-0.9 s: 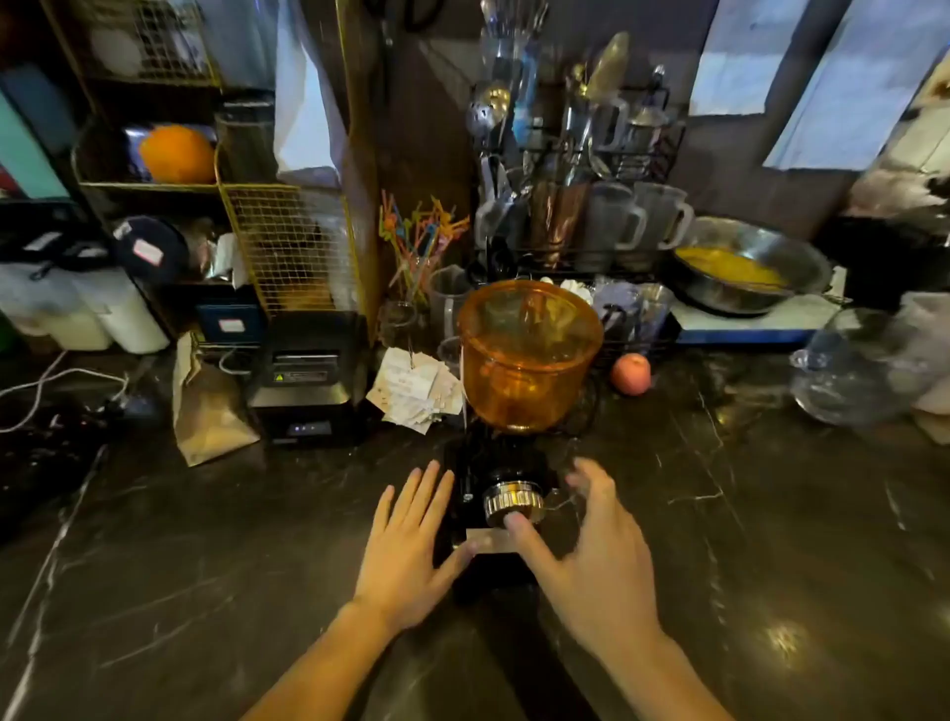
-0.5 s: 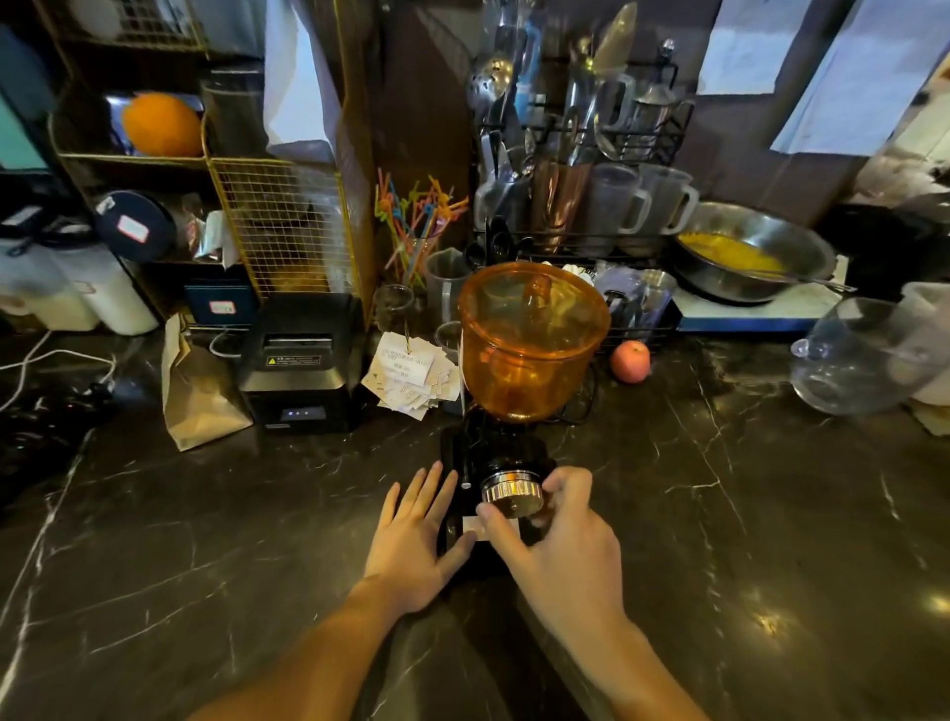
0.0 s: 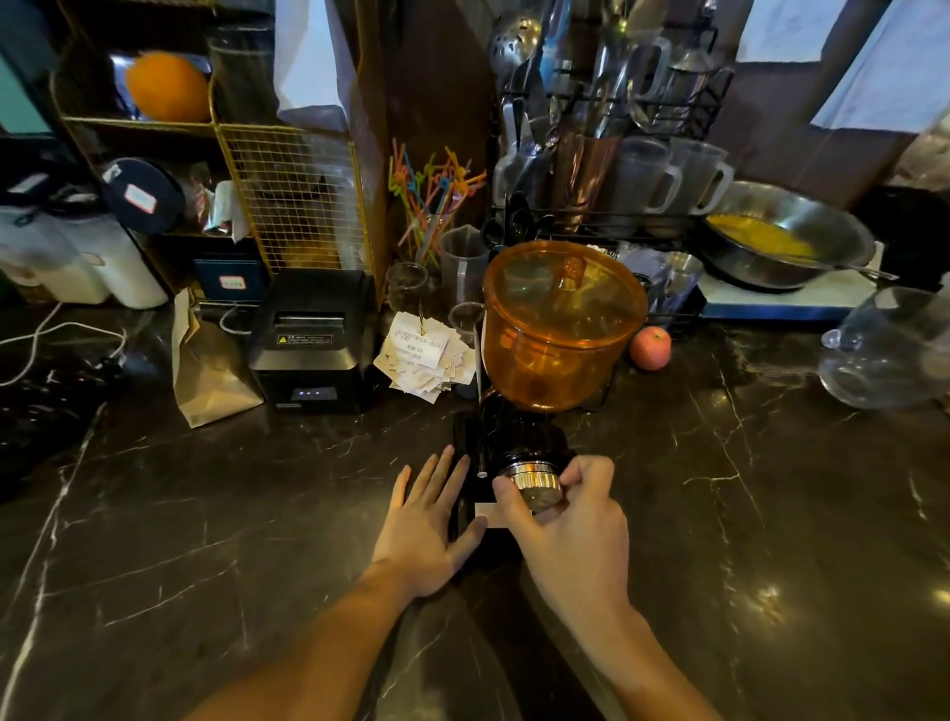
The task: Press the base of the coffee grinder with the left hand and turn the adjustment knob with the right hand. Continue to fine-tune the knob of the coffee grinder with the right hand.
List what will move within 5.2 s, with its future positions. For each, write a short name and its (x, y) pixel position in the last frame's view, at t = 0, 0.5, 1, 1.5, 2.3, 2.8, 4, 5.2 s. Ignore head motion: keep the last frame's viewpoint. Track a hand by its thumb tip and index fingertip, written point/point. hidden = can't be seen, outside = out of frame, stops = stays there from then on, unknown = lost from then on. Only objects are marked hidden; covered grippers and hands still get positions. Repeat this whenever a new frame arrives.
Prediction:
right hand: (496, 489)/(561, 477) (520, 484)/(549, 484) (499, 489)/(563, 485) (534, 480)/(540, 484) (516, 489)/(554, 483) (484, 505)/(558, 478) (487, 505)/(549, 474) (504, 488)/(554, 477)

